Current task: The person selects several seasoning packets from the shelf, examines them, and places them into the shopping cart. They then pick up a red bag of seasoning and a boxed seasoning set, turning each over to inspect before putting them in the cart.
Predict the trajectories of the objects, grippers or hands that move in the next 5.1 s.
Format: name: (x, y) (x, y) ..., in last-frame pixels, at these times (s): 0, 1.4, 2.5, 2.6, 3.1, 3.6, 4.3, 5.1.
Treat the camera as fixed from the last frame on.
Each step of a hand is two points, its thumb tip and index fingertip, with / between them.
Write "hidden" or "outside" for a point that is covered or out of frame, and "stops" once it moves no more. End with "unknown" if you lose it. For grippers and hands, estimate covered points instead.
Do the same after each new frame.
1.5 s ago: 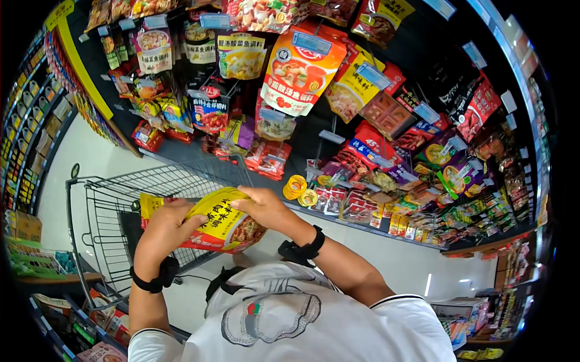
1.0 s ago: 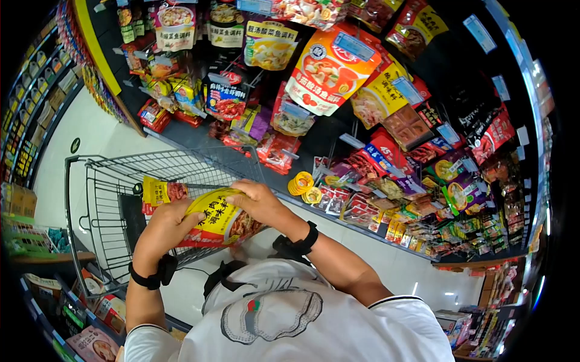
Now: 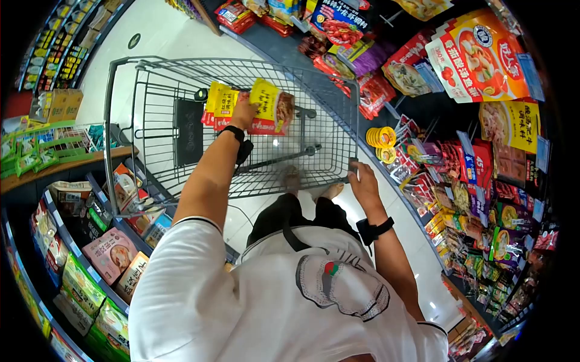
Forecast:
yellow seasoning packet bunch: (270, 109) (270, 123) stops
wire shopping cart: (240, 129) (252, 140) (295, 170) (300, 173) (310, 174) (376, 254) stops
left hand: (257, 104)/(253, 105) (311, 204)/(311, 186) (352, 218)/(352, 213) (359, 221)/(358, 215) (367, 221)/(368, 210) (525, 277)/(528, 261) unknown
right hand: (350, 173)/(353, 164) (351, 189)/(348, 187) (442, 244)/(437, 239) (452, 247)/(447, 240) (507, 272)/(507, 263) unknown

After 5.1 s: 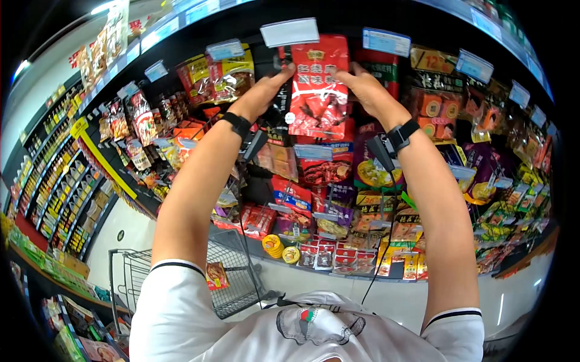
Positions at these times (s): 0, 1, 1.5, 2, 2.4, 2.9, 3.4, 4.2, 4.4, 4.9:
red and black seasoning pouch bunch: (314, 88) (312, 90) (313, 93) (311, 102) (301, 160) (264, 246) (241, 277) (225, 262) stops
left hand: (294, 66)/(302, 75) (280, 66)/(285, 78) (271, 66)/(277, 74) (266, 71)/(276, 75) (245, 128)/(260, 122) (220, 239)/(218, 225) (216, 273)/(213, 273) (211, 259)/(210, 260) stops
right hand: (332, 69)/(338, 65) (329, 63)/(324, 61) (331, 60)/(323, 62) (335, 63)/(326, 65) (323, 113)/(314, 103) (263, 225)/(259, 219) (238, 254)/(232, 249) (276, 258)/(275, 257) stops

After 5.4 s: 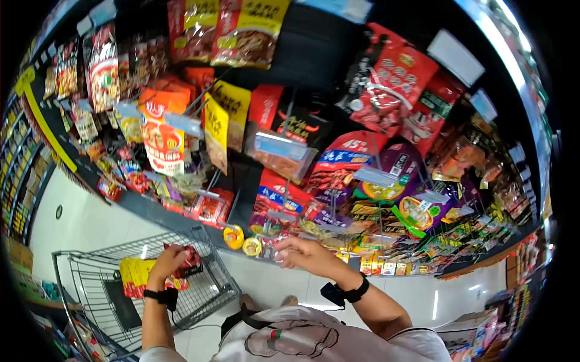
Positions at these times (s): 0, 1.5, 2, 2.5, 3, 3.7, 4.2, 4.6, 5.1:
red and black seasoning pouch bunch: (385, 81) (376, 82) (378, 82) (380, 86) (395, 102) (409, 119) (411, 141) (371, 239) (235, 283)
left hand: (187, 256)/(184, 253) (402, 44)/(377, 49) (400, 55)/(381, 54) (395, 52)/(381, 49) (414, 62)/(400, 65) (437, 74)/(423, 79) (438, 89)/(421, 89) (375, 184)/(360, 169) (224, 283)/(210, 276)
right hand: (283, 253)/(277, 250) (423, 92)/(416, 85) (422, 81)/(417, 61) (432, 75)/(423, 66) (451, 87)/(437, 77) (470, 104)/(459, 92) (474, 119)/(463, 106) (457, 177)/(442, 159) (235, 266)/(240, 264)

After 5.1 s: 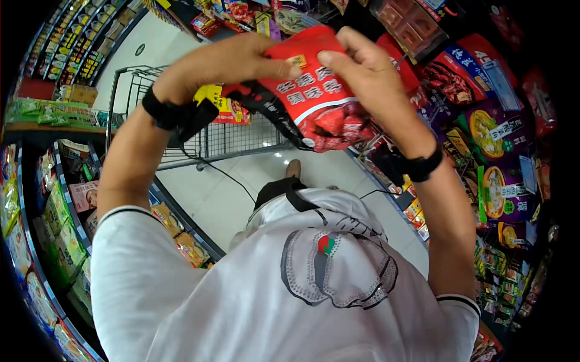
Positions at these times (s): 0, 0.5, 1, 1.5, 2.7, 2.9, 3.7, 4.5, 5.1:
red and black seasoning pouch bunch: (308, 91) (270, 89) (276, 88) stops
left hand: (296, 77)/(282, 74) (264, 81)/(257, 86) (272, 82)/(267, 87) (282, 92)/(281, 94) (233, 92)/(229, 93) (240, 90)/(235, 91) (283, 86)/(275, 86) (291, 86)/(280, 87) (261, 87)/(252, 88)
right hand: (321, 56)/(329, 61) (353, 90)/(348, 89) (375, 128)/(370, 126) (357, 121)/(353, 121) (361, 132)/(357, 134) (356, 134)/(352, 137) (355, 135)/(351, 138) (360, 146)/(355, 149) (364, 158)/(360, 160)

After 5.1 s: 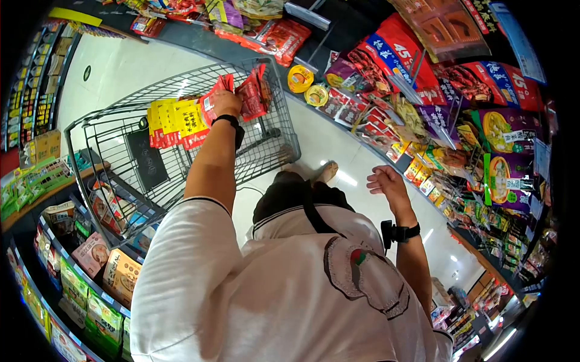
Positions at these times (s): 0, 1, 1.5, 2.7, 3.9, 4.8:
yellow seasoning packet bunch: (193, 122) (194, 123) (196, 120) (190, 121) (311, 287) (311, 287)
left hand: (235, 92)/(224, 94) (206, 110)/(199, 113) (185, 127)/(178, 126) (173, 106)/(169, 109) (501, 276)/(505, 256) (479, 260)/(478, 240)
right hand: (379, 171)/(373, 171) (374, 163)/(370, 163) (361, 167)/(359, 170) (365, 158)/(361, 156) unknown

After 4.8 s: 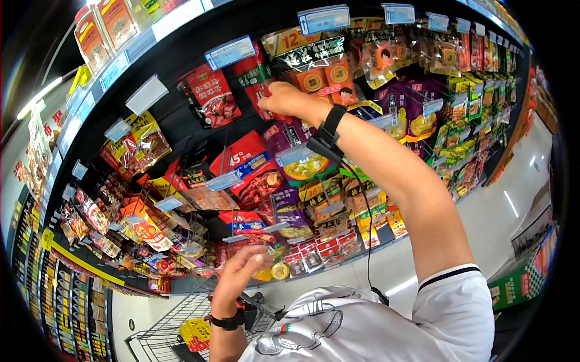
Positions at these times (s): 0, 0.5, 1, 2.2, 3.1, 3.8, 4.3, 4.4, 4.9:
clear pack of orange hot pot cubes: (315, 68) (315, 68) (319, 74) (322, 72) (321, 77) (318, 81) stops
left hand: (261, 256)/(266, 250) (268, 141)/(271, 128) (292, 68)/(283, 74) (311, 59)/(300, 69) (310, 70)/(302, 84) (332, 201)/(322, 200) (337, 252)/(333, 240) (333, 255)/(331, 245) (280, 275)/(286, 267)
right hand: (262, 102)/(272, 100) (316, 79)/(317, 68) (342, 80)/(345, 67) (345, 80)/(350, 68) (341, 71)/(348, 69) (358, 88)/(348, 75) (307, 237)/(304, 238) (303, 238)/(301, 241) (255, 259)/(258, 265)

